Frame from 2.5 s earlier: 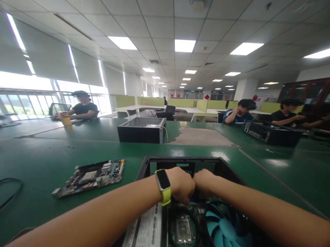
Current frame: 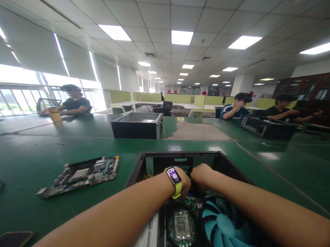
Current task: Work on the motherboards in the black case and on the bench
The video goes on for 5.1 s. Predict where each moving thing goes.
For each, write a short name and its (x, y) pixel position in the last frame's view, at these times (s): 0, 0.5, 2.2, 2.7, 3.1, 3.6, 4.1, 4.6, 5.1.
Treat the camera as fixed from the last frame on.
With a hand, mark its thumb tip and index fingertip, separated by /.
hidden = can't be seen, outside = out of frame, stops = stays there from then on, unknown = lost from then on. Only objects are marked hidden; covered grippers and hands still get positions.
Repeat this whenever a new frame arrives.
small black motherboard: (82, 176) (82, 176) (82, 176) (82, 176) (82, 176) (82, 176) (84, 173) (137, 186) (177, 220)
black computer case with teal fan: (189, 204) (189, 205) (190, 205) (199, 195) (200, 173) (200, 163) (201, 135) stops
left hand: (177, 203)/(180, 195) (178, 204)/(180, 195) (148, 230)/(166, 199) (145, 235)/(161, 231) (205, 226)/(202, 178) (129, 177)/(130, 159) (98, 179)/(101, 174) (143, 205)/(151, 194) (182, 224)/(189, 216)
right hand: (201, 194)/(196, 182) (199, 194)/(196, 181) (205, 239)/(196, 227) (238, 240)/(230, 219) outside/(213, 234) (201, 213)/(188, 199) (203, 157)/(199, 148) (180, 176)/(181, 161) (190, 204)/(187, 197)

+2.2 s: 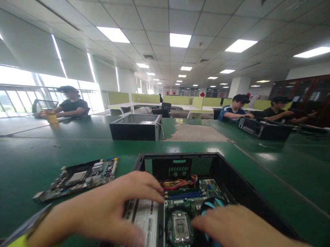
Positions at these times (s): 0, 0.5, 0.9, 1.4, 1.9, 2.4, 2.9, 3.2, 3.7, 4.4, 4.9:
small black motherboard: (80, 178) (80, 178) (80, 178) (80, 178) (82, 176) (136, 188) (174, 221) (175, 226) stops
black computer case with teal fan: (189, 206) (198, 197) (198, 175) (199, 164) (200, 136) stops
left hand: (147, 232)/(165, 200) (144, 238)/(159, 233) (203, 227)/(200, 179) (127, 179)/(128, 162) (96, 182)/(99, 177) (141, 208)/(150, 197) (181, 225)/(188, 218) (157, 203)/(162, 202) stops
right hand: (204, 239)/(194, 228) (235, 240)/(228, 219) outside/(211, 235) (200, 215)/(186, 200) (202, 158)/(198, 150) (179, 177)/(180, 163) (189, 206)/(186, 198) (190, 206)/(187, 206) (190, 202)/(187, 205) stops

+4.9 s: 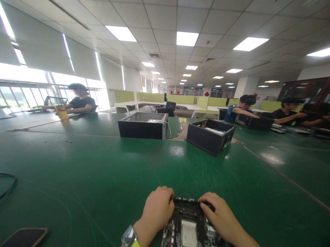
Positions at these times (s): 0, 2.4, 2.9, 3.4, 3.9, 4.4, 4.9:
small black motherboard: (192, 228) (70, 164) stops
black computer case with teal fan: (210, 137) (210, 137) (210, 136) (210, 136) (210, 139) (229, 167) (213, 200)
left hand: (169, 202)/(173, 202) (123, 181)/(123, 175) (149, 186)/(144, 185) (148, 187)/(144, 184) (162, 176)/(161, 179) (227, 170)/(219, 174) (180, 234)/(170, 232)
right hand: (202, 204)/(199, 206) (213, 175)/(213, 171) (215, 142)/(217, 135) (213, 142)/(215, 133) (214, 140)/(219, 142) (220, 190)/(231, 195) (210, 169)/(210, 170)

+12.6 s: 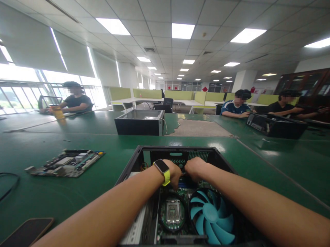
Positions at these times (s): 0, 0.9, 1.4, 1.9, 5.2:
black computer case with teal fan: (182, 200) (182, 199) (182, 200) (182, 199) (234, 142)
right hand: (195, 182)/(191, 176) (193, 179)/(190, 175) (194, 179)/(190, 175) (192, 181)/(189, 175) (221, 147)/(217, 142)

